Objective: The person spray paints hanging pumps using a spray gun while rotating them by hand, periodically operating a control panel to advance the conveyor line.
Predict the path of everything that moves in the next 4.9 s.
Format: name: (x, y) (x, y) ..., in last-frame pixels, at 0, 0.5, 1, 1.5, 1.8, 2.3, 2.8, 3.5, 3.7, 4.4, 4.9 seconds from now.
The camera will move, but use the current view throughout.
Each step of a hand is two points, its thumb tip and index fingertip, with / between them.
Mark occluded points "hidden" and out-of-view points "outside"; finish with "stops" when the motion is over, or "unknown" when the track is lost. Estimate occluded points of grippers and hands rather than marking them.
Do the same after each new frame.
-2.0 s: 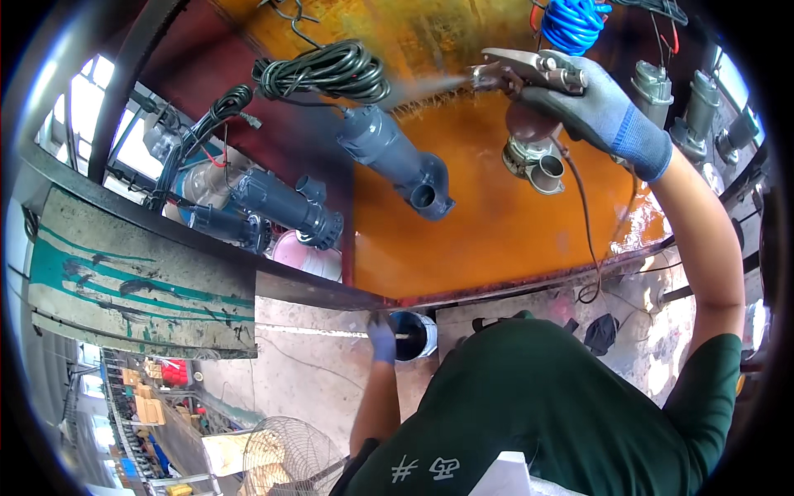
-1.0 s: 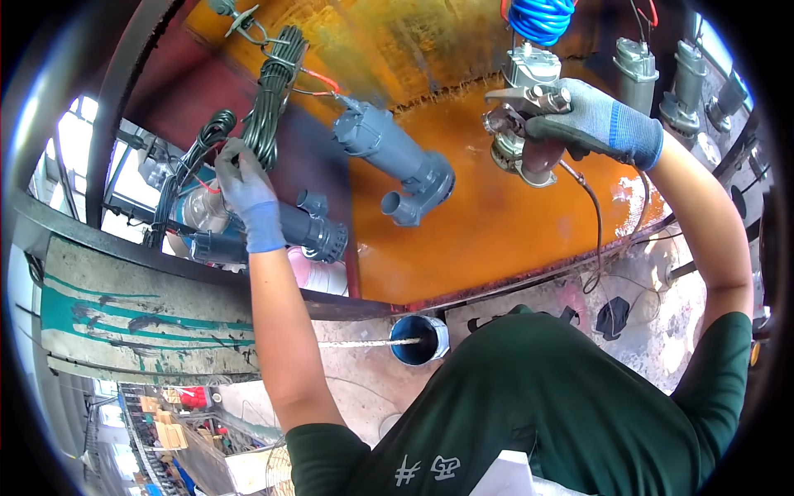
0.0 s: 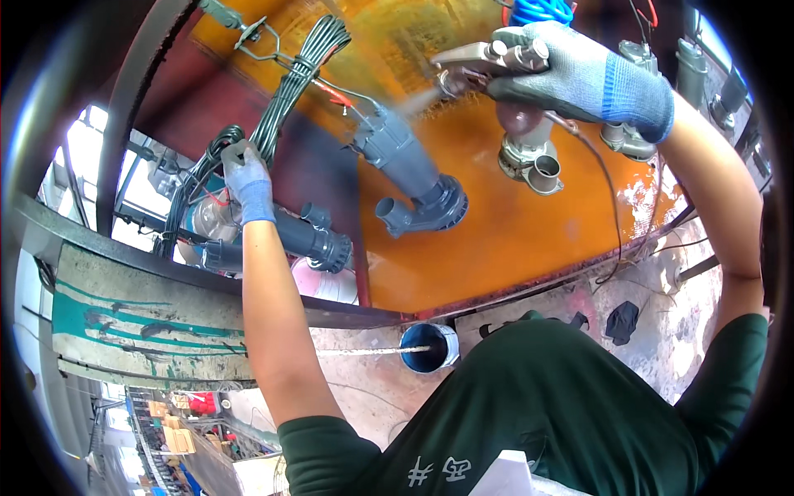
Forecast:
metal spray gun: (496, 69) (458, 101) (486, 148) (495, 181) (489, 125) (455, 145) (514, 164) (547, 190) (481, 131) (615, 301) (627, 366)
blue-gray pump with black cable: (407, 167) (393, 165) (375, 181) (383, 183) (388, 180) (382, 178) (377, 190) (396, 178) stops
left hand: (249, 149)/(245, 145) (260, 157)/(254, 155) (292, 150)/(277, 136) (237, 146)/(217, 136) (247, 145)/(239, 134) (240, 157)/(229, 141) (257, 167)/(243, 148) (427, 347)/(424, 340) (433, 354)/(428, 348) (450, 385)/(448, 388) (478, 344)/(472, 346)
right hand: (499, 98)/(504, 87) (465, 131)/(468, 113) (488, 166)/(483, 149) (506, 205)/(484, 179) (489, 150)/(482, 125) (461, 174)/(463, 153) (516, 184)/(516, 166) (572, 211)/(545, 145) (503, 167)/(495, 122) (608, 317)/(614, 310) (621, 375)/(626, 369)

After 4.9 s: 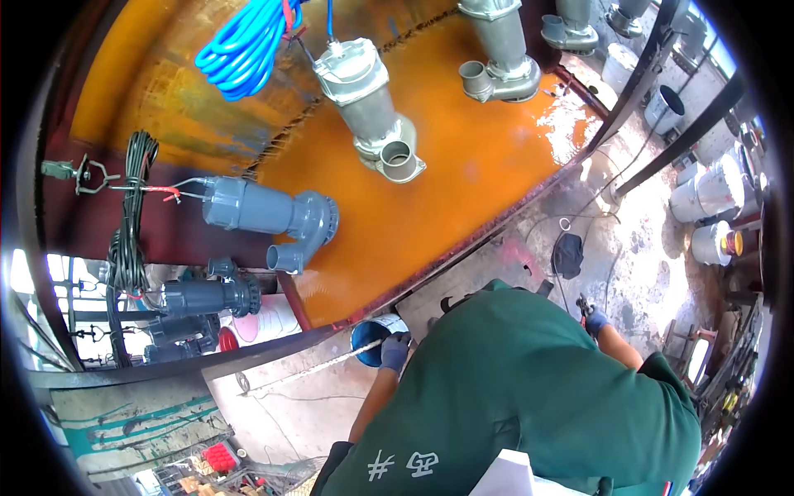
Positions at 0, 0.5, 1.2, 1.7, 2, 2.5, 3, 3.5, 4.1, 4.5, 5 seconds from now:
metal spray gun: (584, 308) (582, 287) (579, 279) (576, 272) (586, 293) (581, 283) (546, 197) (543, 192) (534, 204) (543, 185) (559, 173)
blue-gray pump with black cable: (270, 213) (270, 213) (270, 213) (244, 223) (247, 215) (249, 217) (269, 210) stops
silver pump with blue cable: (367, 109) (367, 109) (367, 109) (367, 109) (367, 109) (367, 109) (369, 102) (360, 110) (323, 121) (376, 105) (331, 127)
left hand: (410, 332)/(407, 335) (417, 340)/(417, 345) (358, 326)/(353, 323) (126, 247)/(110, 241) (134, 247)/(117, 237) (122, 262)/(105, 258) (255, 118)/(207, 60) (233, 100)/(203, 65) (163, 137)/(143, 131) outside (163, 104)/(138, 98)
right hand: (579, 319)/(584, 311) (580, 298)/(587, 292) (576, 286)/(582, 285) (571, 284)/(577, 273) (580, 307)/(586, 288) (569, 302)/(577, 282) (544, 212)/(544, 199) (543, 203)/(543, 204) (538, 211)/(538, 215) (546, 190)/(544, 193) (561, 179)/(557, 186)

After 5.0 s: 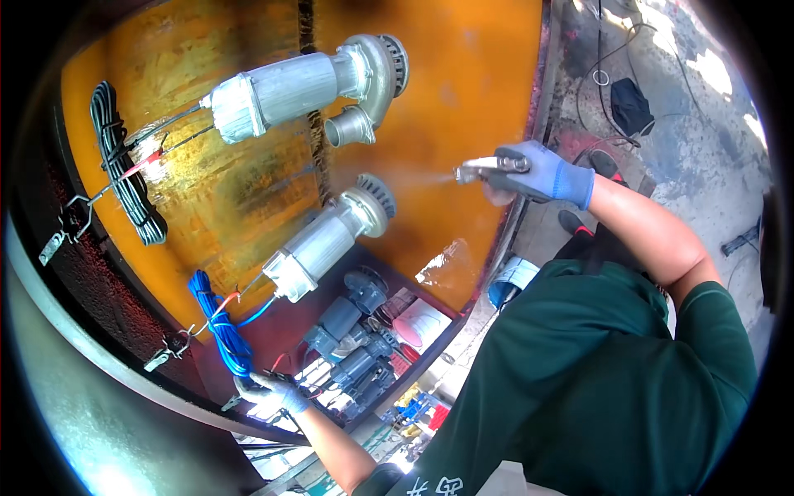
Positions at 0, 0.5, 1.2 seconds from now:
metal spray gun: (491, 169) (486, 209) (476, 218)
left hand: (251, 375)/(240, 376) (257, 357)/(245, 357) (167, 289)/(152, 278)
right hand: (493, 184)/(502, 181) (492, 221)/(502, 211) (484, 230)/(488, 218)

